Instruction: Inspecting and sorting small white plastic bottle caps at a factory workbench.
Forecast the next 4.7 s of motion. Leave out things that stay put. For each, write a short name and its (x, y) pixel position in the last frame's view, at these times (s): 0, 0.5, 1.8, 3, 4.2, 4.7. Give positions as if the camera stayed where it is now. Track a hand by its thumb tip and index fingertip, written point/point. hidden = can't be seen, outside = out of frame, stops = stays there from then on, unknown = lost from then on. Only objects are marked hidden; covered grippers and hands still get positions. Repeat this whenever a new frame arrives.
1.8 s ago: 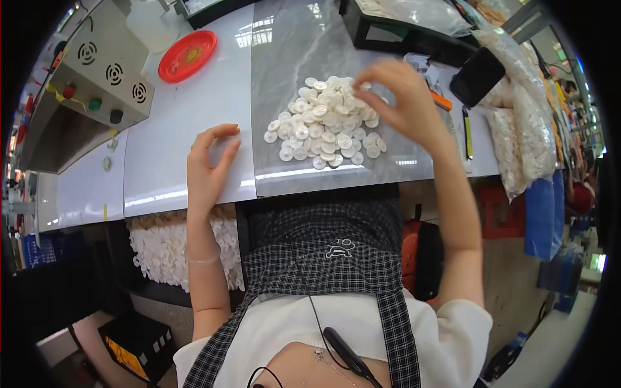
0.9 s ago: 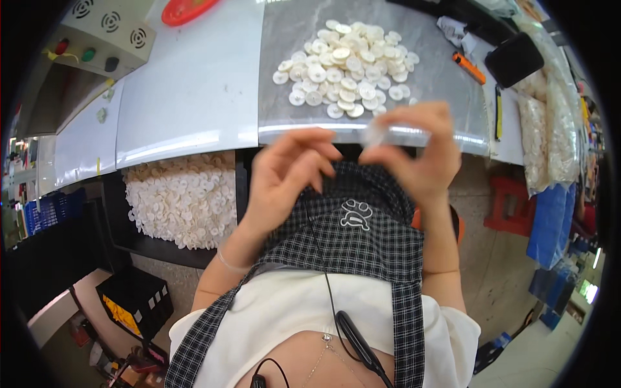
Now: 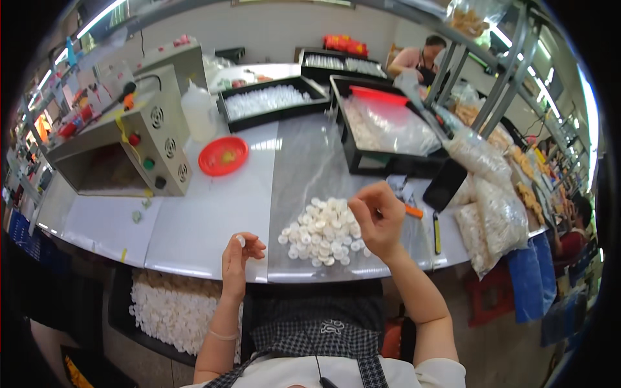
white plastic cap: (240, 241) (235, 247) (291, 291) hidden hidden hidden
white plastic cap: hidden hidden (293, 261) (300, 286) hidden hidden
left hand: (236, 240)/(254, 242) (220, 243)/(250, 255) (281, 272)/(304, 277) (286, 275)/(308, 292) (296, 276)/(318, 298) (292, 281)/(314, 290)
right hand: (345, 203)/(357, 204) (295, 212)/(296, 201) (308, 273)/(311, 258) (311, 277)/(314, 261) (317, 281)/(319, 269) (322, 277)/(324, 269)

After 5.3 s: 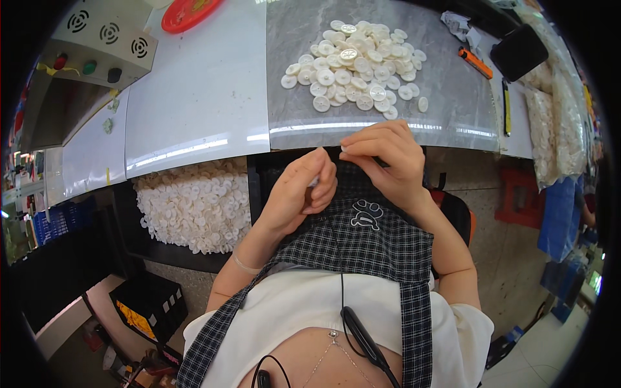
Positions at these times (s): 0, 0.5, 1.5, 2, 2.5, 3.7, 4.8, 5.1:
bunch of white plastic caps: (313, 181) (306, 171) (294, 159) (317, 195) (335, 198) (335, 189) (337, 190) (343, 188)
white plastic cap: hidden hidden hidden (390, 114) (372, 165) hidden hidden hidden
white plastic cap: hidden hidden hidden hidden hidden hidden (419, 103) (390, 138)
left hand: (316, 152)/(328, 180) (310, 178)/(326, 157) (289, 168)/(310, 153) (320, 152)/(320, 187) (341, 160)/(363, 177) (334, 155)/(363, 180) (318, 145)/(351, 185) (346, 160)/(370, 172)
right hand: (350, 159)/(352, 152) (343, 190)/(340, 177) (322, 188)/(324, 180) (377, 135)/(394, 117) (381, 170)/(386, 163) (391, 114)/(396, 100) (414, 107)/(417, 98) (389, 141)/(380, 126)

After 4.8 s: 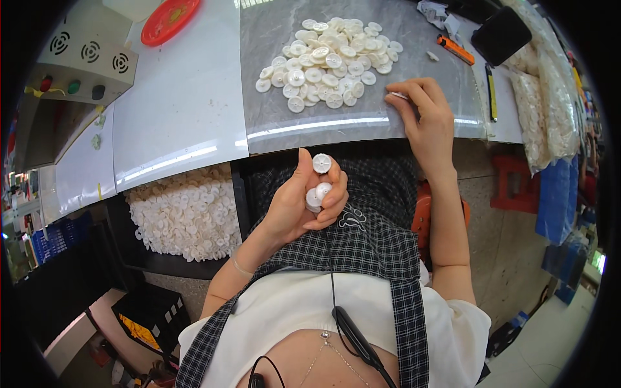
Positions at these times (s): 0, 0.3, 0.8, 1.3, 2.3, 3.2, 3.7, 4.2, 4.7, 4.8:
bunch of white plastic caps: (318, 189) (324, 187) (321, 189) (319, 186) (330, 191) (327, 190) (322, 186) (329, 208) (308, 207) (308, 206)
white plastic cap: (433, 56) (433, 56) (433, 56) (424, 75) (342, 171) hidden hidden hidden hidden hidden
white plastic cap: (398, 95) (368, 133) (329, 173) (324, 167) hidden hidden hidden hidden hidden hidden
white plastic cap: hidden (389, 87) (389, 87) (389, 87) (389, 87) (338, 174) (330, 167) hidden hidden hidden
left hand: (296, 146)/(332, 184) (325, 159)/(351, 169) (311, 153)/(343, 189) (306, 146)/(339, 182) (333, 174)/(361, 175) (321, 160)/(353, 182) (313, 152)/(346, 177) (329, 183)/(350, 201) (293, 184)/(324, 209) (294, 185)/(325, 209)
right hand: (394, 100)/(395, 90) (368, 136)/(357, 121) (390, 88)/(388, 75) (426, 84)/(425, 74) (386, 126)/(390, 101) (346, 156)/(342, 141) (347, 106)/(356, 86) (338, 218)/(339, 187) (308, 174)/(304, 164) (306, 175)/(304, 165)

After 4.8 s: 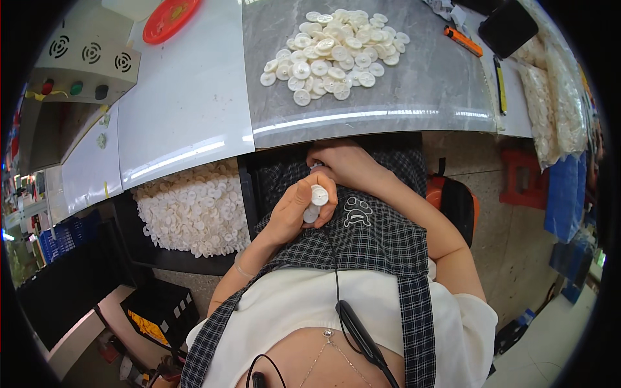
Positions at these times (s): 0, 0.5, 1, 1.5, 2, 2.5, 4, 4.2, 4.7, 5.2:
bunch of white plastic caps: (314, 202) (310, 200) (312, 199) (305, 194) (305, 186) (142, 234) hidden hidden hidden hidden
white plastic cap: (316, 166) (332, 174) (349, 196) (344, 188) (333, 183) hidden hidden hidden hidden hidden
white plastic cap: hidden hidden hidden hidden hidden hidden (268, 79) (268, 78) (250, 97) (296, 141)
left hand: (299, 180)/(332, 204) (290, 196)/(330, 197) (290, 199)/(329, 198) (286, 177)/(321, 181) (343, 199)/(331, 172) (157, 211)/(141, 211) (245, 93)/(240, 82) (267, 87)/(255, 75) (253, 103)/(253, 85) (278, 141)/(309, 121)
right hand: (313, 169)/(310, 159) (336, 181)/(335, 170) (350, 195)/(349, 190) (347, 184)/(347, 173) (362, 152)/(357, 132) (393, 99)/(388, 85) (416, 64)/(413, 47) (423, 88)/(425, 65) (416, 135)/(419, 123) (364, 94)/(359, 76)

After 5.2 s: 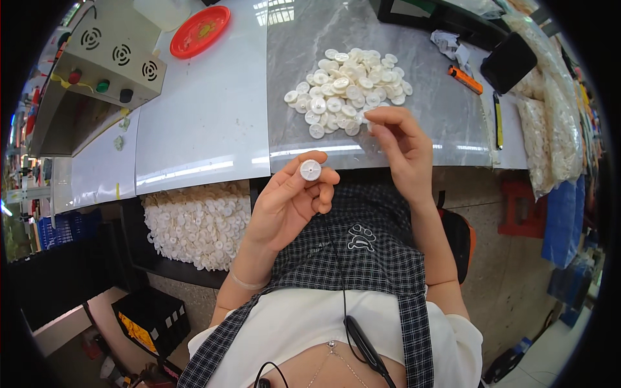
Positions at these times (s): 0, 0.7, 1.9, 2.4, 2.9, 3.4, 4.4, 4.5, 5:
white plastic cap: (310, 171) (318, 204) hidden hidden hidden hidden hidden hidden hidden
white plastic cap: (369, 118) (328, 178) hidden hidden hidden hidden hidden hidden hidden
white plastic cap: hidden hidden hidden (354, 128) (369, 137) (369, 136) (310, 178) (309, 177) hidden
white plastic cap: (316, 131) (316, 131) (316, 131) (316, 131) (316, 131) (316, 131) (311, 136) (311, 137) (328, 167)
left hand: (295, 169)/(323, 154) (307, 173)/(348, 178) (329, 193)/(321, 169) (303, 172)/(329, 177) (299, 165)/(327, 175) (286, 163)/(315, 190) (291, 176)/(328, 175) (291, 176)/(325, 175) (298, 174)/(327, 165)
right hand: (373, 132)/(369, 115) (334, 182)/(331, 152) (342, 130)/(340, 119) (366, 130)/(360, 122) (380, 145)/(375, 136) (371, 146)/(376, 135) (315, 148)/(312, 139) (318, 150)/(320, 142) (333, 178)/(335, 146)

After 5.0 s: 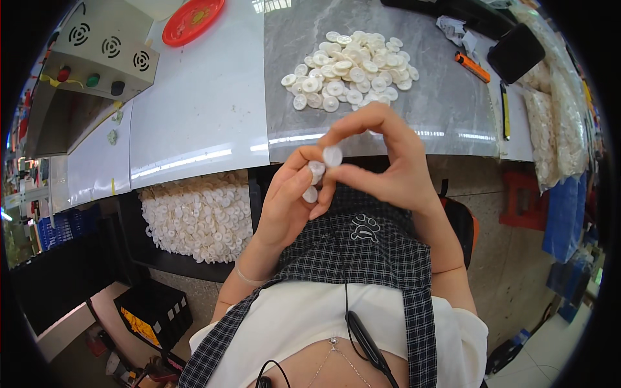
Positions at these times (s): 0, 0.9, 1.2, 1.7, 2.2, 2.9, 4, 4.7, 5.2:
white plastic cap: (332, 155) (312, 169) hidden hidden hidden hidden hidden hidden hidden
white plastic cap: hidden (336, 122) (335, 159) (312, 170) (314, 168) hidden hidden hidden hidden
white plastic cap: hidden hidden hidden hidden hidden (364, 117) (364, 110) (325, 173) (320, 168)
left hand: (299, 162)/(330, 152) (305, 167)/(325, 159) (322, 179)/(323, 162) (328, 176)/(333, 165) (330, 177)/(333, 163) (341, 181)/(331, 160) (325, 175)/(328, 170) (317, 186)/(339, 161) (309, 174)/(331, 160)
right hand: (336, 167)/(339, 132) (337, 126)/(339, 115) (330, 166)/(338, 131) (363, 124)/(357, 105) (356, 122)/(351, 110) (367, 134)/(366, 112) (374, 118)/(375, 105) (373, 137)/(371, 121) (394, 114)/(398, 103)

